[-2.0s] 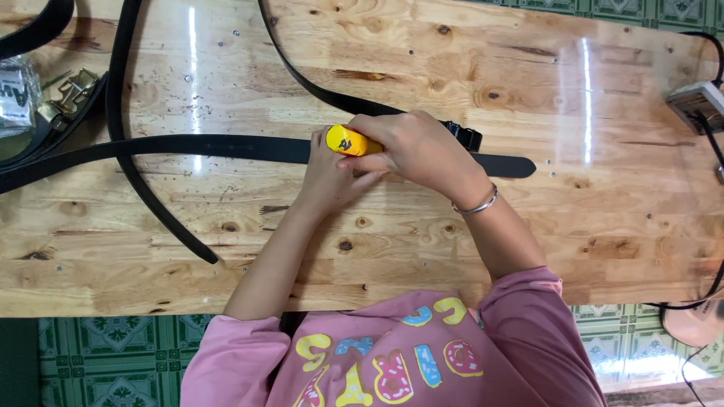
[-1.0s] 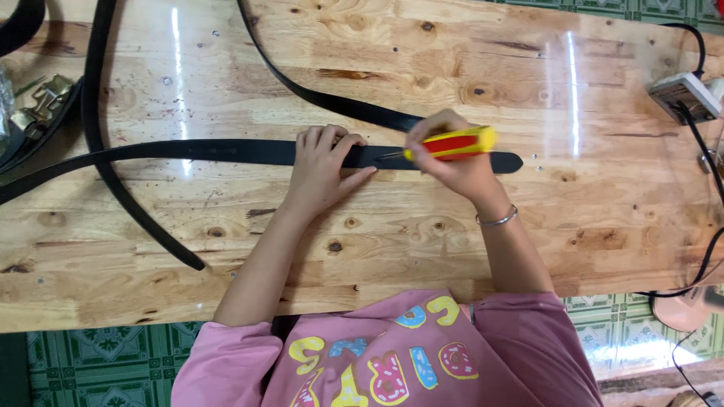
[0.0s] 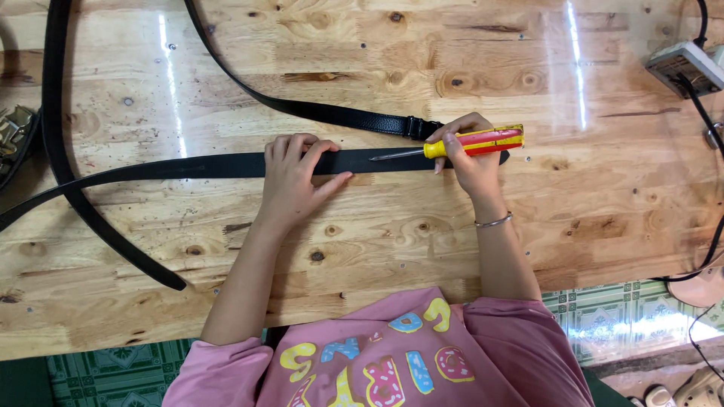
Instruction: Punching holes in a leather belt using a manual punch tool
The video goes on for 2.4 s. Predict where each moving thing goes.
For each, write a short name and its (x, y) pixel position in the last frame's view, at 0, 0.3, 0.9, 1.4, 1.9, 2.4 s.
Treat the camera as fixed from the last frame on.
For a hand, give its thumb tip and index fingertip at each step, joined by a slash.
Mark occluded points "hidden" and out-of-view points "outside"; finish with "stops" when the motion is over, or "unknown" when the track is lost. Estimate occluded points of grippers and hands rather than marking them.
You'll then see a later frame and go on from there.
yellow and red screwdriver: (452, 146) (444, 165) (454, 163) (470, 154) (475, 175) (453, 188)
right hand: (445, 134)/(451, 132) (413, 156)/(422, 151) (451, 146)/(434, 157) (467, 135)/(452, 144) (458, 158)/(445, 166) (436, 177)/(424, 177)

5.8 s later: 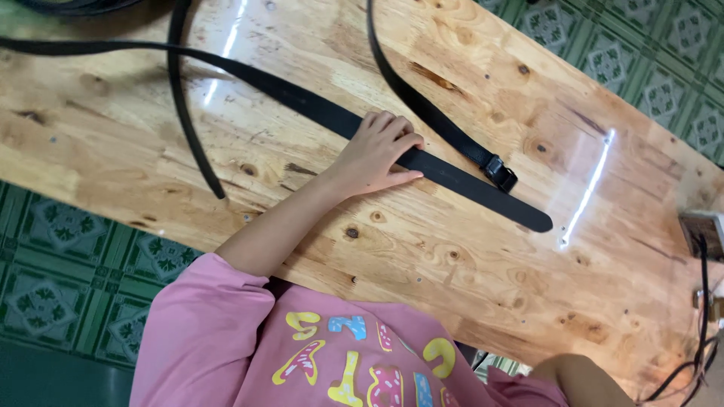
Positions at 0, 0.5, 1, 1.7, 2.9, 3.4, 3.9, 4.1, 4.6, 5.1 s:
yellow and red screwdriver: hidden (527, 319) (461, 262) (452, 255) (433, 254) (421, 252) (430, 252) (443, 254) (447, 267) (511, 257)
long matte black leather belt: (345, 122) (357, 131) (368, 132) (381, 136) stops
left hand: (422, 176)/(417, 148) (424, 178)/(431, 158) (425, 177)/(433, 158) (430, 176)/(436, 166) (435, 175)/(438, 169) (432, 178)/(436, 170) (432, 176)/(436, 167) (432, 178)/(438, 168) (431, 177)/(446, 163) (437, 186)/(422, 183)

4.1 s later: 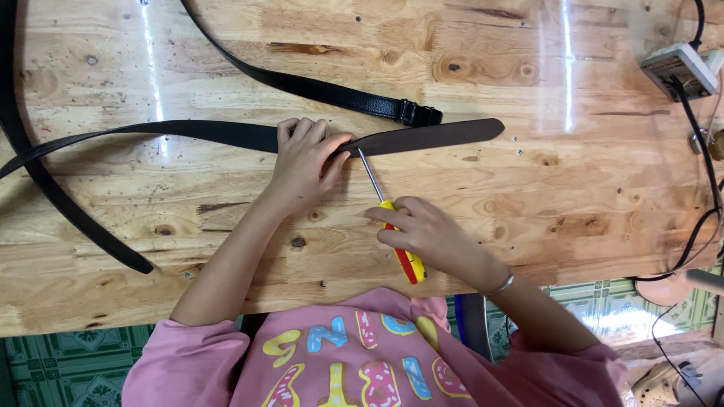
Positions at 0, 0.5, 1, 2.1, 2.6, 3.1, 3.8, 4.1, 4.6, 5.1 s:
yellow and red screwdriver: (394, 224) (402, 236) (445, 206) (425, 139) (420, 120) (423, 140) (402, 141) (387, 144) (382, 150) (378, 154)
long matte black leather belt: (277, 139) (274, 141) (274, 141) (269, 140) (270, 140) (269, 140) (269, 140) (267, 140) (253, 141) (254, 141)
left hand: (349, 154)/(351, 141) (347, 154)/(354, 134) (354, 162)/(338, 165) (352, 166)/(330, 154) (351, 167)/(330, 154) (346, 164)/(328, 158) (345, 163)/(327, 157) (347, 165)/(319, 129) (335, 159)/(313, 133) (336, 158)/(313, 133)
right hand: (387, 236)/(387, 238) (396, 249)/(391, 247) (420, 213)/(418, 196) (417, 140)/(474, 134) (417, 130)/(438, 93) (428, 147)/(432, 116) (407, 152)/(408, 122) (373, 153)/(385, 118) (389, 164)/(380, 126) (390, 170)/(390, 136)

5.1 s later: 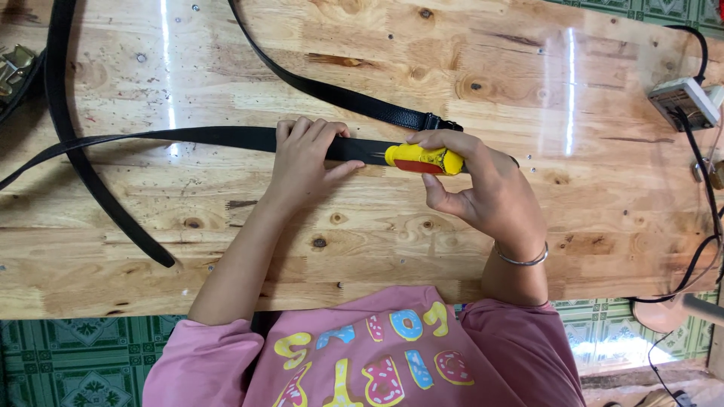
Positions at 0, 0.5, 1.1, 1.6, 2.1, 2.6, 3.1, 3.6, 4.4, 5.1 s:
yellow and red screwdriver: (417, 158) (403, 168) (397, 136) (415, 148) (416, 191) (417, 184) (418, 184) (486, 182) (413, 177) (422, 178)
long matte black leather belt: (290, 141) (288, 140) (289, 141) (291, 139) (294, 139) (294, 139) (292, 140) (323, 151) (271, 150) (269, 148)
left hand: (365, 162)/(346, 137) (366, 162)/(347, 135) (366, 163)/(348, 135) (368, 161)/(349, 142) (370, 163)/(358, 140) (369, 163)/(358, 140) (368, 163)/(358, 142) (369, 168)/(366, 139) (368, 164)/(340, 139) (365, 164)/(343, 139)
right hand: (426, 174)/(432, 142) (399, 183)/(401, 148) (396, 145)/(387, 120) (412, 160)/(405, 133) (421, 217)/(408, 182) (414, 196)/(434, 180) (436, 195)/(422, 183) (488, 196)/(487, 173) (419, 194)/(422, 167) (430, 196)/(432, 171)

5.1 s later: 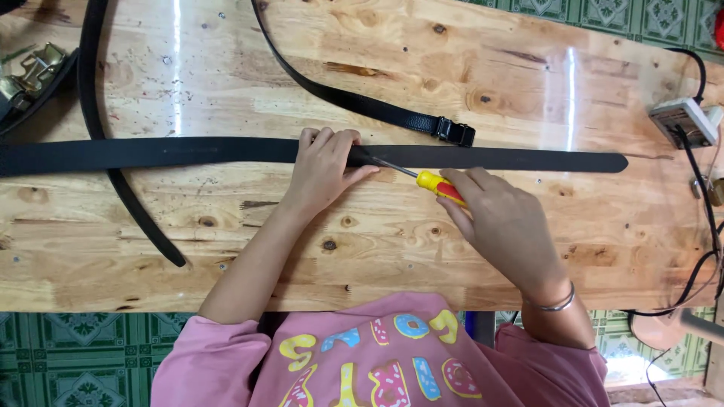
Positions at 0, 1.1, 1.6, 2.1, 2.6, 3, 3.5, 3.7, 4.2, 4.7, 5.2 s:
yellow and red screwdriver: (436, 184) (413, 226) (412, 206) (436, 201) (437, 201) (431, 202) (418, 230) (399, 224) (390, 223) (378, 218) (359, 228)
left hand: (379, 169)/(359, 144) (357, 163)/(362, 150) (356, 162)/(361, 148) (358, 156)/(367, 139) (371, 164)/(370, 140) (375, 167)/(372, 142) (355, 164)/(366, 137) (344, 167)/(361, 137) (343, 166)/(363, 136) (331, 157)/(363, 135) (329, 156)/(361, 141)
right hand: (443, 202)/(445, 178) (409, 212)/(393, 217) (413, 216)/(421, 201) (437, 224)/(435, 189) (443, 223)/(442, 191) (435, 222)/(440, 201) (423, 228)/(401, 231) (403, 224)/(381, 224) (394, 223)/(372, 219) (389, 213)/(362, 211) (361, 222)/(342, 215)

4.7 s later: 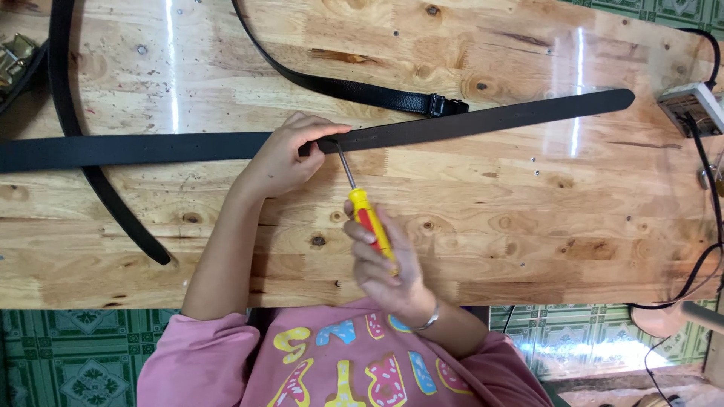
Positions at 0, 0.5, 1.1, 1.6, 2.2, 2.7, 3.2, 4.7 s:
yellow and red screwdriver: (364, 215) (348, 224) (356, 222) (363, 217) (375, 217) (426, 228) (450, 226) (498, 142)
long matte black leather belt: (283, 145) (276, 145) (275, 145) (275, 143) (300, 145) (352, 155) (369, 152) (355, 153)
left hand: (316, 151)/(349, 128) (313, 150)/(347, 134) (314, 149)/(348, 132) (326, 146)/(349, 125) outside outside outside (342, 165)/(332, 139)
right hand: (376, 209)/(348, 208) (348, 218)/(330, 211) (358, 212)/(339, 208) (372, 203)/(348, 198) (385, 204)/(357, 200) (434, 216)/(410, 207) (465, 236)/(452, 203) (501, 130)/(563, 145)

